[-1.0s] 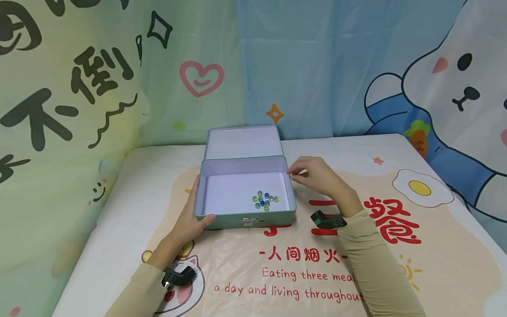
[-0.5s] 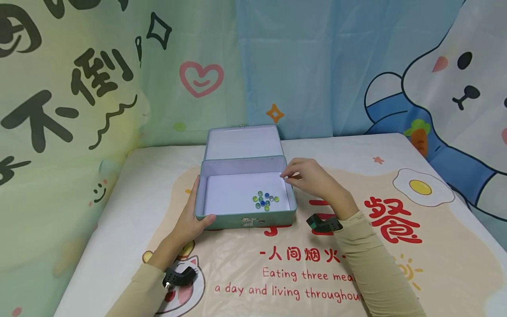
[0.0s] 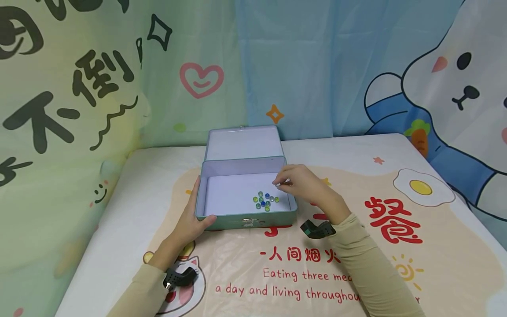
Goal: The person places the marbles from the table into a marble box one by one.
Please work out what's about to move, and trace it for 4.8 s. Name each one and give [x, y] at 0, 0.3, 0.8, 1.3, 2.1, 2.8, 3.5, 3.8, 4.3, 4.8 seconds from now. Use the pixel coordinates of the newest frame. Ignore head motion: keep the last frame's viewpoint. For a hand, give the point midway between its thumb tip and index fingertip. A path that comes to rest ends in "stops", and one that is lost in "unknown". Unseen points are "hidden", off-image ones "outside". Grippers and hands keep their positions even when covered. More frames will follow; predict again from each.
small glass marble: [276, 183] [272, 186] [268, 191] [268, 195] [269, 198] hidden hidden hidden hidden hidden
right hand: [281, 187] [276, 187] [273, 191] [273, 195] [276, 199] [278, 201] [278, 202] [278, 202] [277, 202] [273, 202]

